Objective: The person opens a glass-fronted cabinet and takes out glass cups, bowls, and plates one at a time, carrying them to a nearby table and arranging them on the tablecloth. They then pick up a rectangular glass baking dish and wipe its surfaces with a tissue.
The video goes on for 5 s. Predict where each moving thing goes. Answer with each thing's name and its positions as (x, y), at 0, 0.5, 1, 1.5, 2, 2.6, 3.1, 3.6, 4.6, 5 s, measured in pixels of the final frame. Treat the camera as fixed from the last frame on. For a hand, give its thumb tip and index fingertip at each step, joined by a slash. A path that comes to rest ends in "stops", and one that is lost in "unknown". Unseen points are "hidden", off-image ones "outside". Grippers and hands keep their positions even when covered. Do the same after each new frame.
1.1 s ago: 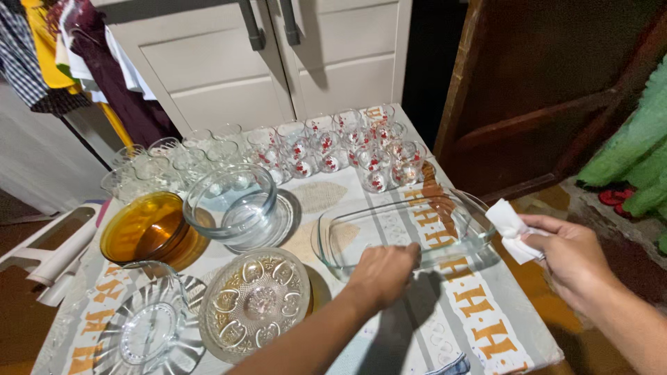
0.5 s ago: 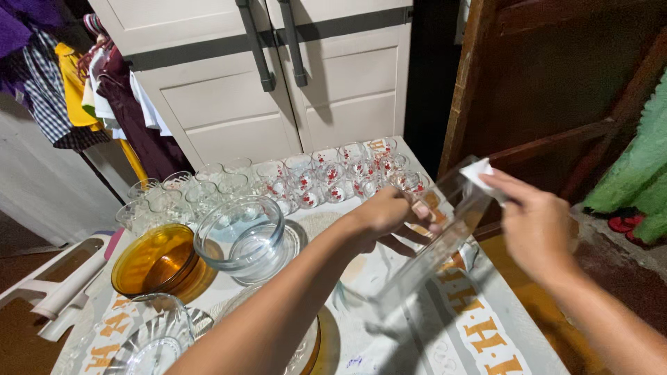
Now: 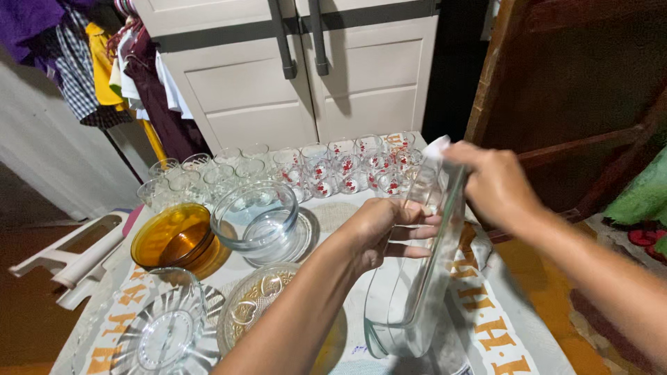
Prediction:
rectangular glass baking dish: (415, 266) (416, 276) (425, 294) (420, 294) (420, 295) (421, 287) (418, 281) (419, 283) (412, 284) (410, 285)
white tissue: (437, 150) (402, 211) (403, 237) (468, 311) (434, 341) (475, 319) (454, 284) (414, 251) (358, 186) (427, 236)
left hand: (415, 208)/(429, 215) (391, 223)/(404, 219) (378, 237)/(396, 232) (363, 246)/(380, 240) (361, 245)/(378, 237) (355, 245)/(372, 235) (353, 241)/(371, 231) (356, 239)/(368, 232) (361, 242)/(377, 235) (353, 249)/(366, 241)
right hand: (467, 171)/(441, 152) (451, 256)/(409, 220) (455, 291)/(407, 260) (495, 343)/(457, 305) outside/(431, 359) outside/(467, 339) (488, 331)/(454, 291) (452, 279)/(415, 252) (384, 197)/(356, 189) (428, 231)/(410, 228)

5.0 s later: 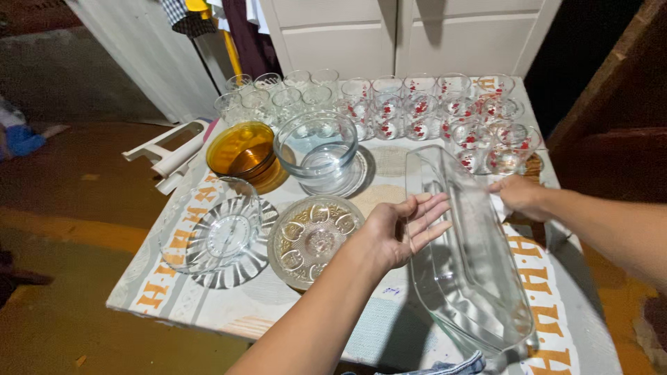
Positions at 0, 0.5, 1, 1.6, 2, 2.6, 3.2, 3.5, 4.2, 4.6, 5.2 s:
rectangular glass baking dish: (466, 250) (472, 256) (464, 256) (462, 257) (467, 259) (476, 258) (482, 249) (485, 250) (485, 252) (485, 259) (484, 259)
white tissue: (498, 202) (543, 285) (457, 199) (459, 221) (487, 181) (563, 336) (513, 246) (522, 252) (458, 223) (461, 139) (483, 253)
left hand: (411, 200)/(427, 195) (412, 201)/(434, 198) (420, 204)/(444, 203) (415, 207)/(437, 205) (415, 208)/(438, 205) (417, 211)/(435, 204) (427, 202)/(443, 191) (434, 199)/(451, 189) (443, 196)/(465, 190) (449, 198)/(469, 196) (453, 202)/(476, 201)
right hand: (500, 198)/(479, 190) (560, 308)/(534, 275) (501, 277)/(469, 221) (478, 299)/(463, 241) (478, 201)/(474, 181) (580, 343)/(550, 315) (549, 328)/(518, 273) (560, 330)/(531, 277) (523, 277)/(470, 245) (512, 173)/(470, 146) (563, 312)/(506, 272)

